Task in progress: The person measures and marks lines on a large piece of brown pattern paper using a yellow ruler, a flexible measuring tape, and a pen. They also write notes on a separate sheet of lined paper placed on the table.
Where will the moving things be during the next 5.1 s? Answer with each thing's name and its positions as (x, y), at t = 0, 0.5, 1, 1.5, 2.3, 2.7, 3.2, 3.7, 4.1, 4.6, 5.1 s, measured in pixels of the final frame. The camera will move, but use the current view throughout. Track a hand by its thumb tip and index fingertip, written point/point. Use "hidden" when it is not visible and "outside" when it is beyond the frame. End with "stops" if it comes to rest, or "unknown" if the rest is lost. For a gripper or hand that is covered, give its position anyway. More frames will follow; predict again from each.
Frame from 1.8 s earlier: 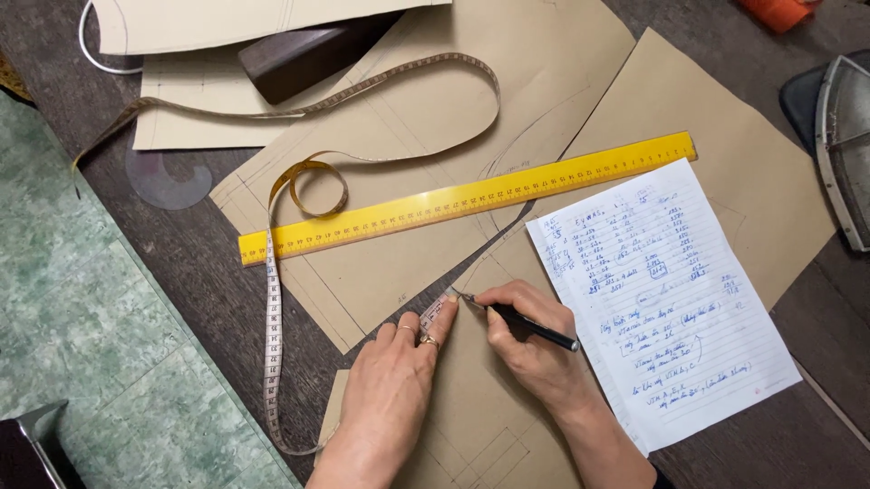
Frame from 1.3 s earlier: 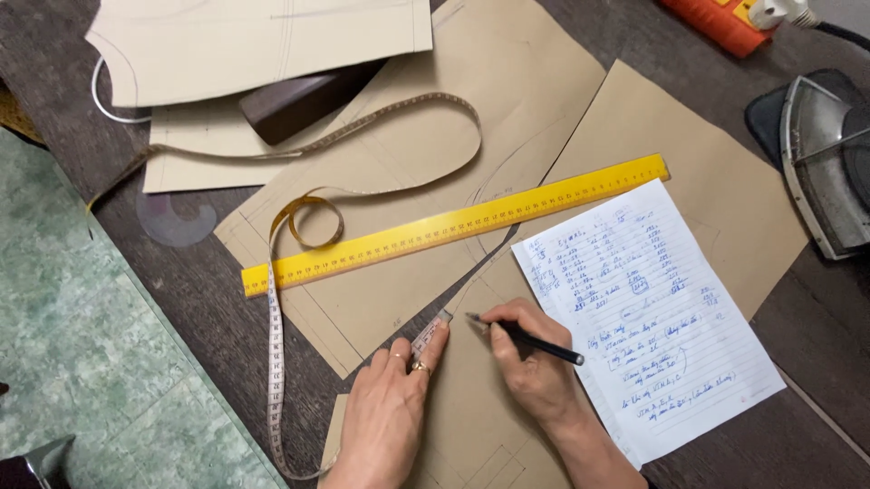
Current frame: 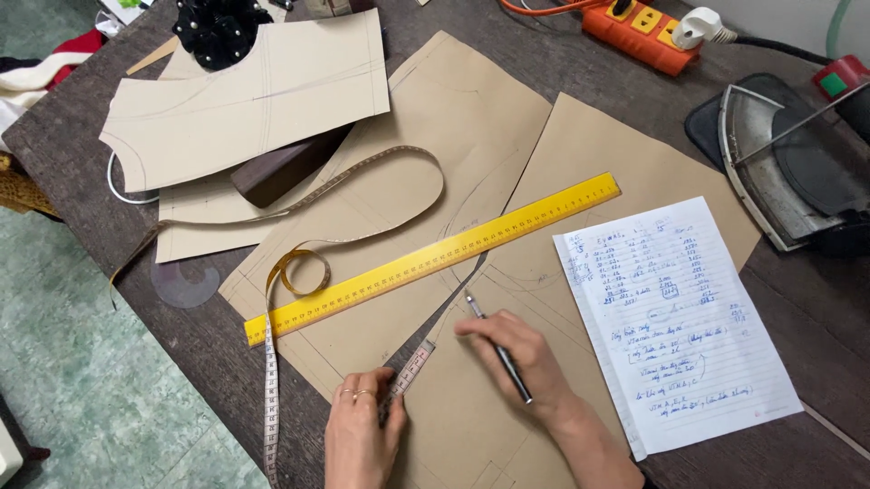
black pen: (500, 349) (489, 356) (528, 335) (564, 315) (579, 313) (539, 323) (548, 321) stops
yellow ruler: (438, 257) (438, 257) (438, 257) (438, 257) (403, 304) (394, 446) (343, 437) (340, 444) (345, 443) stops
left hand: (399, 398)/(389, 372) (401, 385)/(405, 377) (379, 389)/(374, 383) (324, 133)/(299, 80) (407, 315)/(398, 302) (394, 458)/(384, 432) (366, 419)/(356, 383) (357, 427)/(349, 392) (367, 422)/(361, 388) stops
right hand: (470, 343)/(457, 327) (451, 371)/(449, 337) (498, 325)/(489, 320) (539, 297)/(532, 287) (553, 298)/(562, 272) (505, 314)/(505, 291) (528, 301)/(520, 280) (527, 301)/(504, 293) stops

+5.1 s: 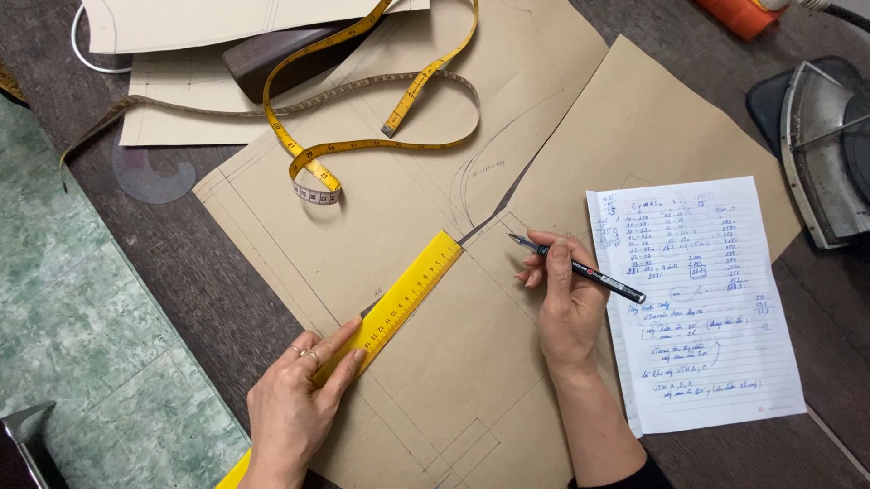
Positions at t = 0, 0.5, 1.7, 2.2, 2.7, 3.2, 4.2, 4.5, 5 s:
black pen: (578, 268) (565, 270) (547, 273) (539, 274) (545, 274) (545, 274) (516, 284) stops
yellow ruler: (328, 374) (331, 368) (335, 359) stops
right hand: (559, 245)/(531, 239) (538, 250)/(525, 243) (512, 259)/(510, 245) (507, 260)/(499, 253) (513, 260)/(506, 250) (514, 260)/(506, 252) (480, 275)/(471, 271) stops

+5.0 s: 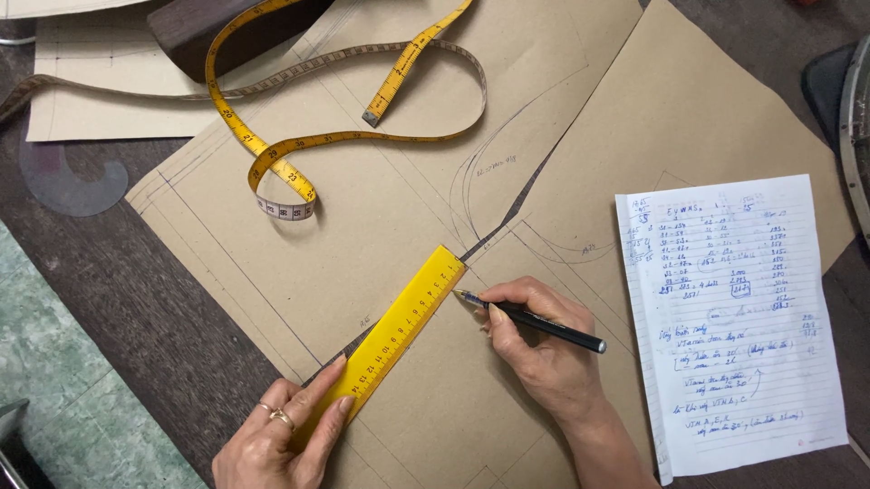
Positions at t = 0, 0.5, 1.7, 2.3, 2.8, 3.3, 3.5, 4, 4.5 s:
black pen: (533, 321) (530, 320) (540, 321) (596, 299) (598, 297) (581, 306) (563, 309) (555, 278) (562, 274)
yellow ruler: (314, 417) (312, 418) (307, 421) (304, 426) (301, 430) (309, 431) (313, 422) (228, 285) (177, 202)
left hand: (341, 398)/(329, 354) (340, 397)/(329, 356) (332, 394)/(320, 358) (325, 391)/(314, 360) (323, 393)/(316, 360) (327, 394)/(324, 360) (330, 397)/(326, 360) unknown
right hand: (488, 311)/(480, 304) (487, 311)/(477, 303) (492, 310)/(487, 304) (563, 276)/(546, 265) (569, 269)/(545, 253) (558, 276)/(542, 264) (545, 279)/(531, 267) (538, 250)/(536, 231) (548, 244)/(548, 227)

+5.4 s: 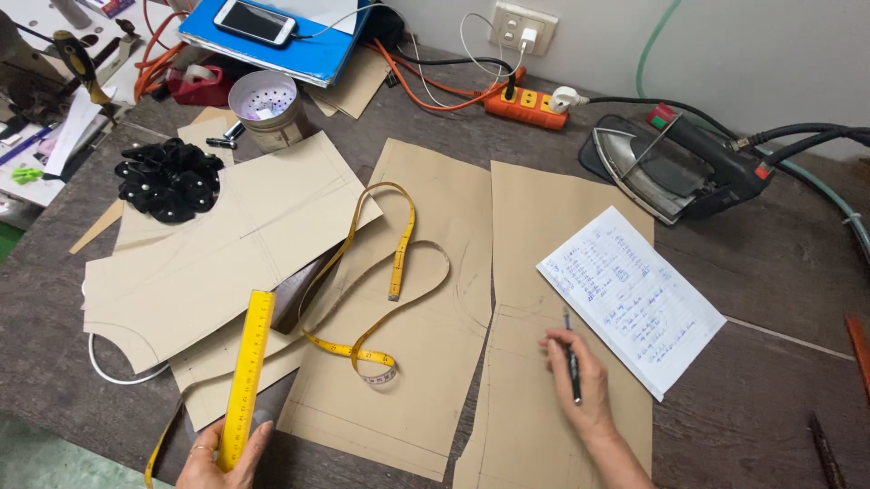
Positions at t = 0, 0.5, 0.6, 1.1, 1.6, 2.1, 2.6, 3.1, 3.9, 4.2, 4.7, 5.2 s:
black pen: (572, 361) (491, 359) (495, 349) (484, 326) (478, 315) (554, 308) (404, 293) (325, 299) stops
yellow ruler: (231, 455) (227, 445) (224, 440) (247, 378) (172, 355) (366, 427) (112, 370) (61, 354) (74, 342) stops
cream bodice pattern piece: (234, 244) (234, 244) (234, 244) (229, 250) (230, 245) (409, 308) (361, 311) (365, 293) stops
left hand: (266, 428)/(240, 428) (254, 417)/(234, 417) (249, 415)/(231, 410) (281, 361)/(263, 324) (201, 319)/(207, 305) (392, 403)/(404, 389) (181, 321)/(153, 315) (160, 296)/(150, 286) (149, 294)/(141, 285) (155, 296)/(145, 288) stops
right hand: (551, 349)/(547, 336) (469, 356)/(465, 342) (473, 345)/(470, 331) (463, 325)/(461, 312) (454, 309)/(450, 299) (522, 274)/(540, 263) (388, 288)/(374, 275) (311, 303)/(298, 287) (319, 305)/(306, 293) stops

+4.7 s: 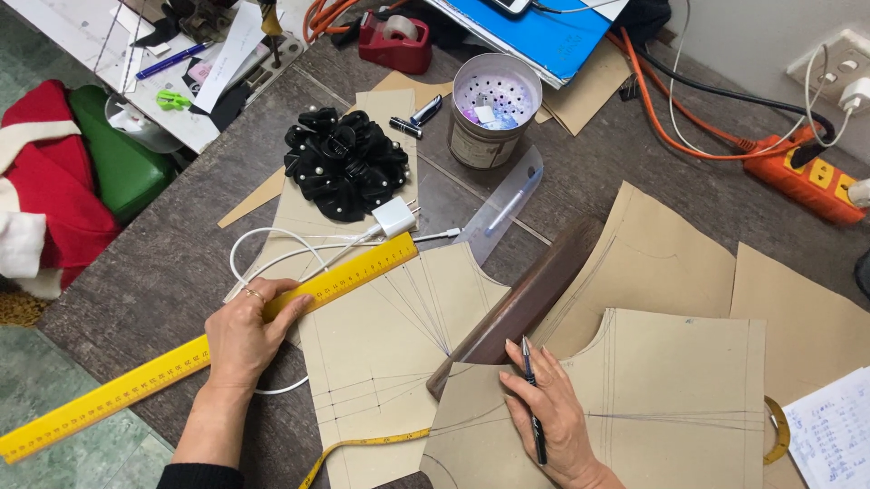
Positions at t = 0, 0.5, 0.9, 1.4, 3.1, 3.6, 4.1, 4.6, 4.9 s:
black pen: (534, 402) (534, 402) (535, 403) (533, 403) outside outside outside outside outside
yellow ruler: (216, 345) (216, 345) (217, 344) (213, 349) outside outside outside outside outside
cream bodice pattern piece: (598, 414) (598, 414) (598, 414) (597, 417) (406, 272) stops
left hand: (304, 300)/(292, 288) (306, 299)/(293, 287) (306, 301)/(294, 288) (303, 302)/(291, 288) (435, 488)/(415, 449) outside outside outside outside
right hand: (508, 394)/(503, 378) (510, 395)/(504, 378) (511, 394)/(504, 380) (509, 395)/(503, 378) outside outside outside outside outside

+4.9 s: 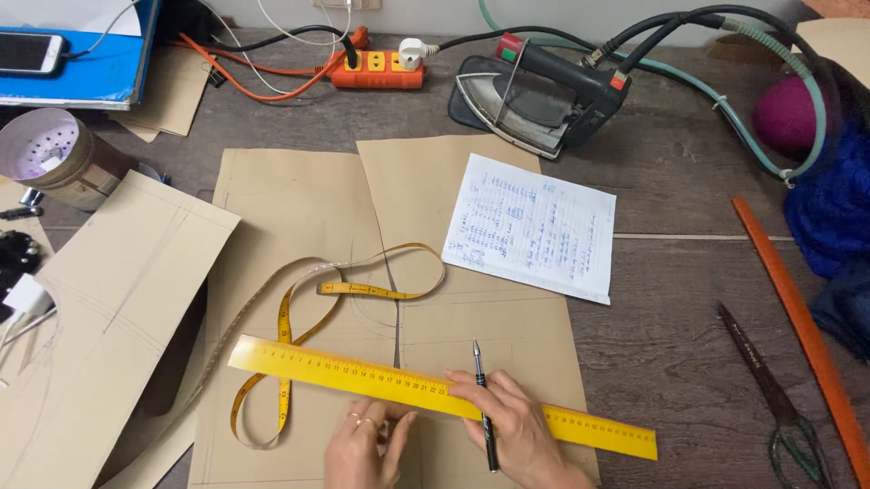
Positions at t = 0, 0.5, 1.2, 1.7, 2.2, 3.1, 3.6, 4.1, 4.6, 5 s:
black pen: (485, 407) (479, 437) (570, 343) (556, 325) stops
yellow ruler: (439, 395) (433, 444) outside (548, 479) outside stops
left hand: (411, 416)/(404, 421) (390, 470)/(386, 429) outside outside outside outside stops
right hand: (470, 415)/(454, 390) (461, 454)/(443, 426) (546, 367)/(533, 339) (546, 366)/(522, 331) stops

